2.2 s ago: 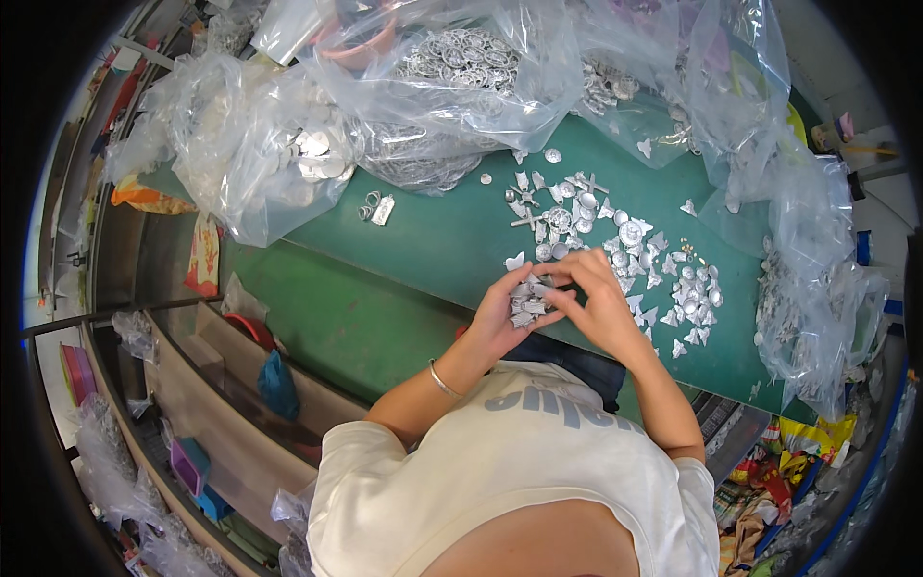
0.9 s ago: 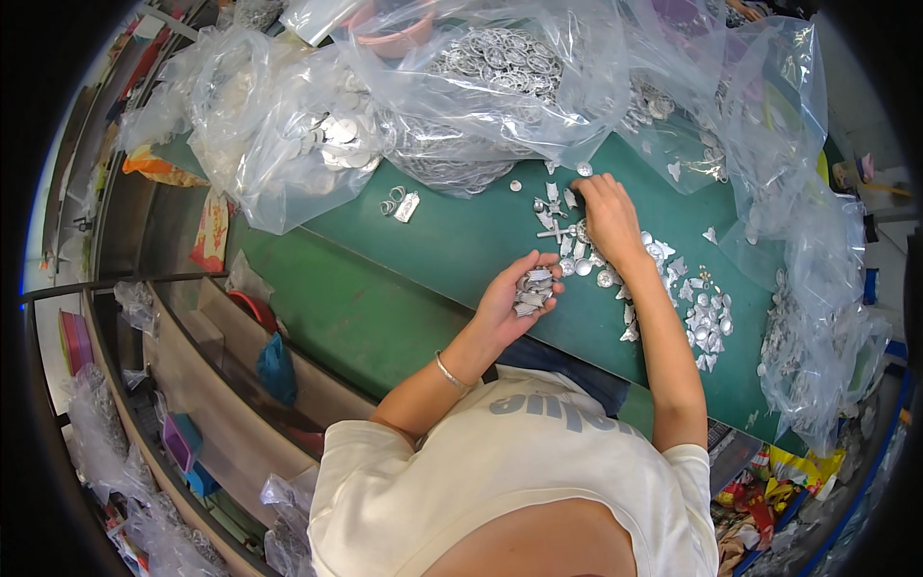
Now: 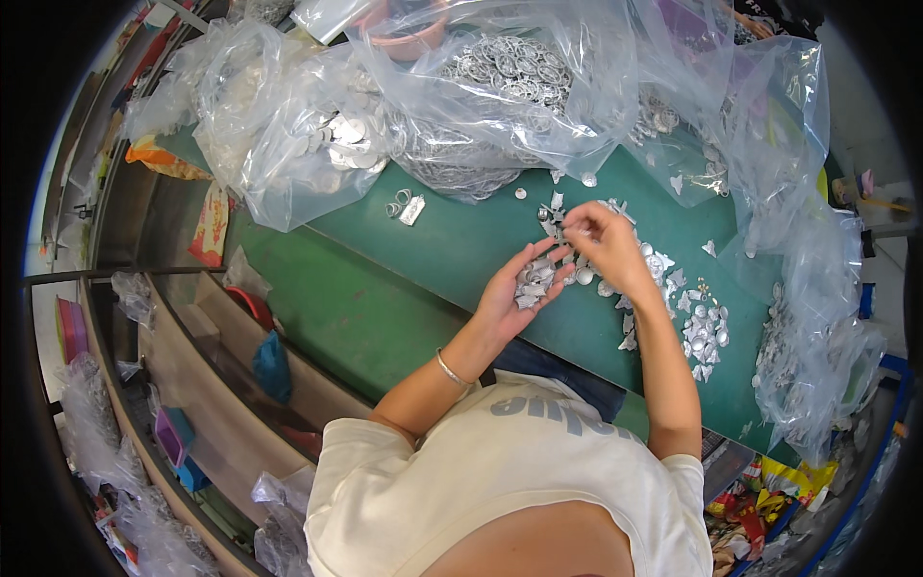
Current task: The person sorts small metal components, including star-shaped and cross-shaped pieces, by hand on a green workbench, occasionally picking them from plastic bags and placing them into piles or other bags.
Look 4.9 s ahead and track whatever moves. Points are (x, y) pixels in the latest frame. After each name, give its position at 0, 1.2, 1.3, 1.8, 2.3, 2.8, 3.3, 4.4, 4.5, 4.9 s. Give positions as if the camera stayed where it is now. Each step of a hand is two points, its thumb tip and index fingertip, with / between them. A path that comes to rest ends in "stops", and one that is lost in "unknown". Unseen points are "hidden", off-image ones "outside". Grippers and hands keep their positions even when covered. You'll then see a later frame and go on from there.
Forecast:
handful of flat silver metal pieces: (535, 281) (530, 270) (538, 269) (515, 255) (243, 123) hidden hidden hidden hidden hidden
round openwork metal charm: hidden hidden hidden hidden hidden hidden hidden (570, 242) (567, 242) (584, 260)
left hand: (530, 244)/(551, 246) (527, 232)/(539, 238) (536, 232)/(548, 240) (510, 218)/(525, 226) (220, 114)/(229, 108) (231, 62)/(239, 59) (382, 149)/(390, 132) (547, 237)/(547, 216) (543, 240)/(543, 216) (560, 256)/(561, 238)
right hand: (566, 235)/(565, 223) (578, 222)/(581, 216) (574, 231)/(577, 224) (574, 266)/(570, 262) (550, 308)/(545, 304) (540, 316)/(537, 314) (546, 313)/(545, 308) (605, 280)/(621, 246) (599, 299)/(606, 270) (643, 322)/(650, 308)

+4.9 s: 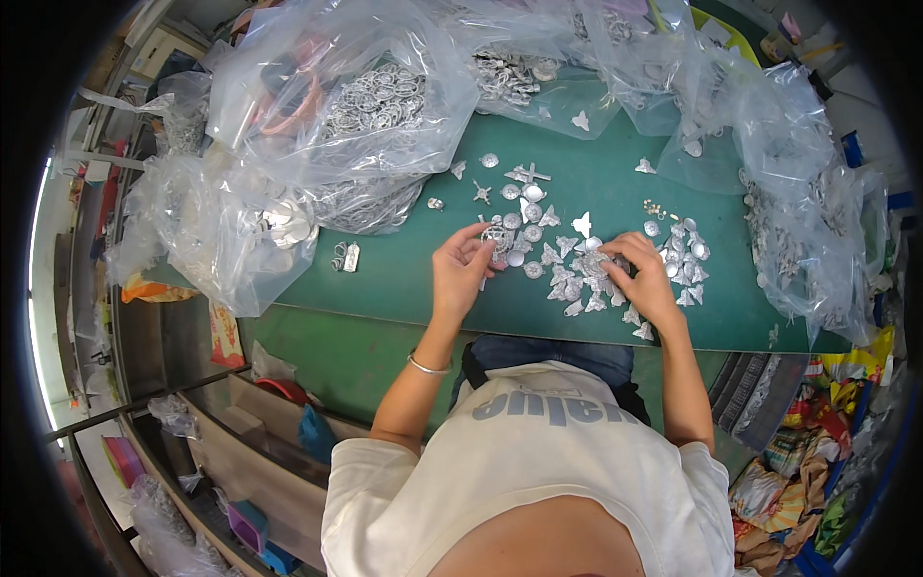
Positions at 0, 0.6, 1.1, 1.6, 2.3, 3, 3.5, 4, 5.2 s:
round openwork metal charm: (495, 238) (494, 219) (494, 219) (494, 219) (494, 219) (494, 219) (494, 219) (494, 219) hidden
large flat silver disc: (596, 263) (596, 263) (601, 262) hidden hidden (634, 249) (634, 249) (634, 249) hidden
left hand: (492, 243)/(489, 226) (493, 247)/(490, 224) (537, 267)/(540, 245) (573, 260)/(570, 246) (567, 239)/(580, 247) (567, 258)/(571, 260) outside (612, 209)/(633, 179) (579, 263)/(592, 241)
right hand: (604, 270)/(605, 253) (610, 245)/(618, 241) (597, 271)/(608, 252) (591, 263)/(592, 247) (615, 266)/(612, 257) (629, 273)/(628, 266) (629, 277)/(631, 269) (662, 274)/(682, 249) (642, 225)/(657, 210)

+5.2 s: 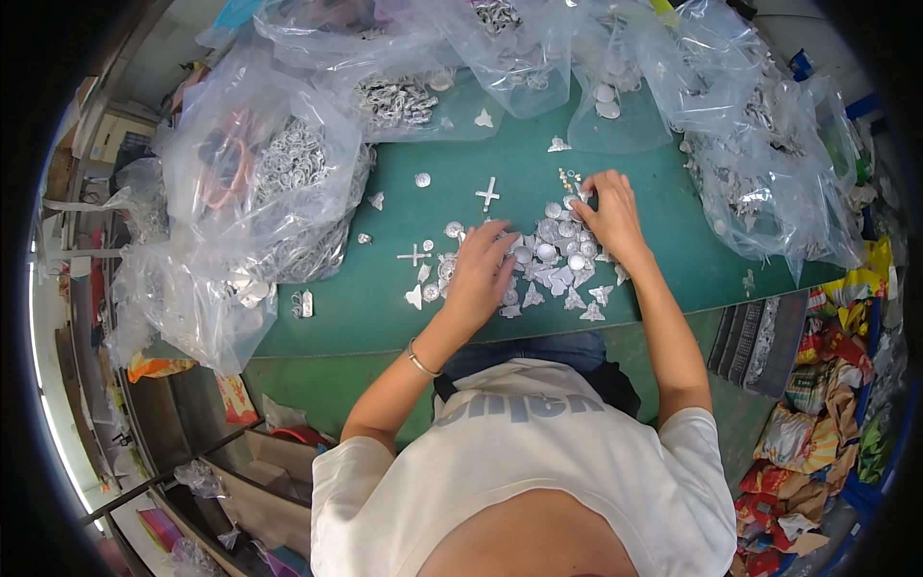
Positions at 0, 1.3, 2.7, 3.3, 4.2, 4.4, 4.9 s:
large flat silver disc: hidden hidden (489, 243) (494, 248) (449, 243) (318, 269) hidden
handful of triangular silver charms: hidden (619, 243) (645, 225) (651, 236) (659, 252) (654, 249) (675, 278)
left hand: (512, 261)/(517, 236) (560, 232)/(556, 208) (476, 240)/(491, 236) (483, 245)/(497, 241) (434, 248)/(445, 231) (306, 277)/(310, 259) (243, 307)/(226, 297)
right hand: (574, 205)/(586, 186) (615, 213)/(601, 220) (649, 187)/(636, 202) (604, 254)/(625, 238) (659, 215)/(654, 208) (659, 219)/(652, 209) (694, 254)/(675, 230)

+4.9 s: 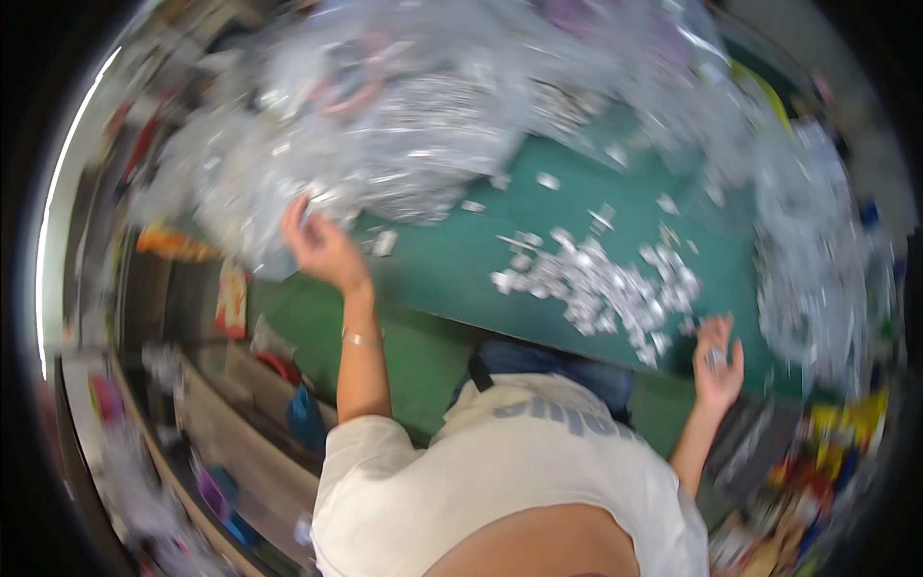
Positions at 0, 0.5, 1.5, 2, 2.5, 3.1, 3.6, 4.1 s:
handful of triangular silver charms: (715, 356) hidden hidden (631, 404) (598, 390) (597, 382) (593, 377) (589, 376)
left hand: (323, 214)/(312, 195) (657, 323)/(670, 314) (671, 279)/(675, 298) (637, 375)/(648, 394) (614, 372)/(622, 382) (612, 361)/(626, 367) (602, 343)/(624, 359) (593, 343)/(617, 356)
right hand: (738, 341)/(730, 316) (683, 332)/(707, 326) (679, 323)/(693, 320) (679, 345)/(671, 351) (643, 366)/(661, 338) (644, 323)/(648, 308) (646, 340)/(656, 322) (620, 366)/(635, 339)

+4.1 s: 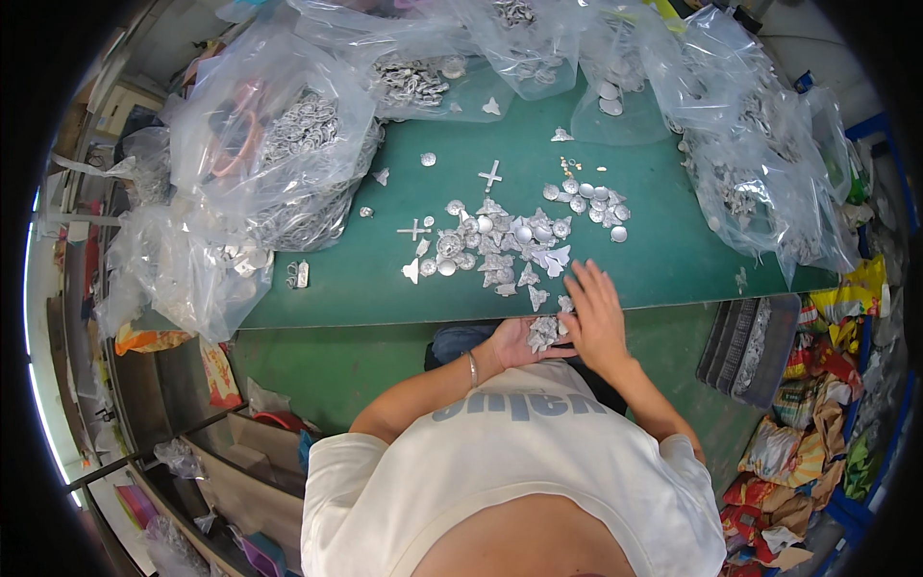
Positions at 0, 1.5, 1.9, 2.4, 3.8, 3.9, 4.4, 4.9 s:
handful of triangular silver charms: (544, 333) (528, 343) (537, 339) (471, 349) (450, 243) (452, 235) (461, 159) hidden
left hand: (536, 299)/(565, 304) (529, 311)/(551, 319) (543, 312)/(563, 321) (476, 320)/(483, 337) (448, 229)/(430, 199) (446, 222)/(434, 192) (391, 259)/(383, 240) (399, 293)/(384, 272)
right hand: (565, 314)/(569, 281) (534, 325)/(528, 290) (567, 348)/(561, 340) (600, 294)/(587, 294) (475, 210)/(437, 196) (458, 220)/(429, 209) (450, 132)/(441, 132) outside

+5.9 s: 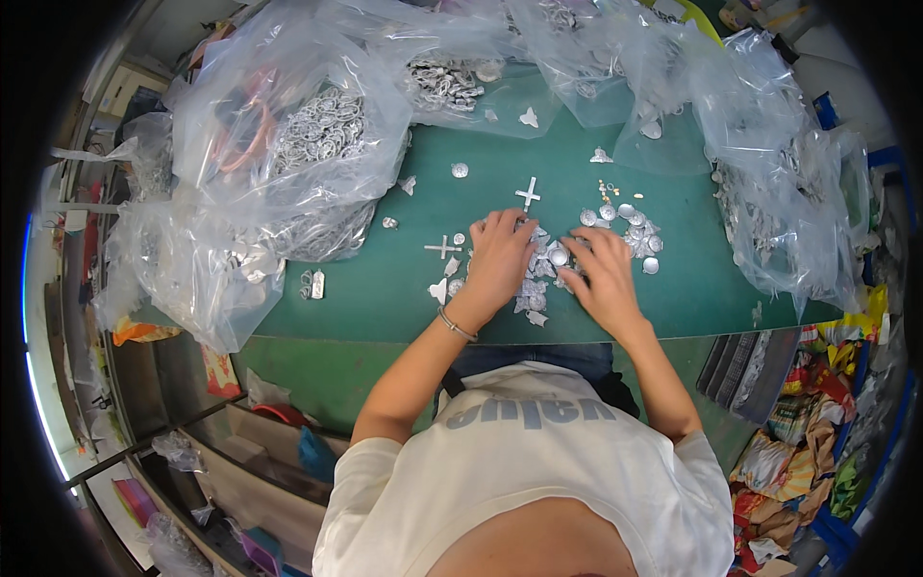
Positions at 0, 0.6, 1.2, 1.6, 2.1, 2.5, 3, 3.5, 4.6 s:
left hand: (531, 245)/(535, 226) (528, 248)/(525, 232) (518, 219)/(521, 213) (550, 266)/(550, 241) (531, 217)/(538, 229) (540, 248)/(530, 221) (543, 249)/(533, 223) (540, 239)/(531, 218) (530, 276)/(526, 259)
right hand: (570, 267)/(572, 246) (638, 246)/(646, 238) (588, 255)/(591, 236) (589, 253)/(596, 237) (583, 264)/(592, 243) (594, 258)/(592, 242) (582, 216)/(596, 204) (559, 248)/(570, 221) (564, 284)/(575, 261)

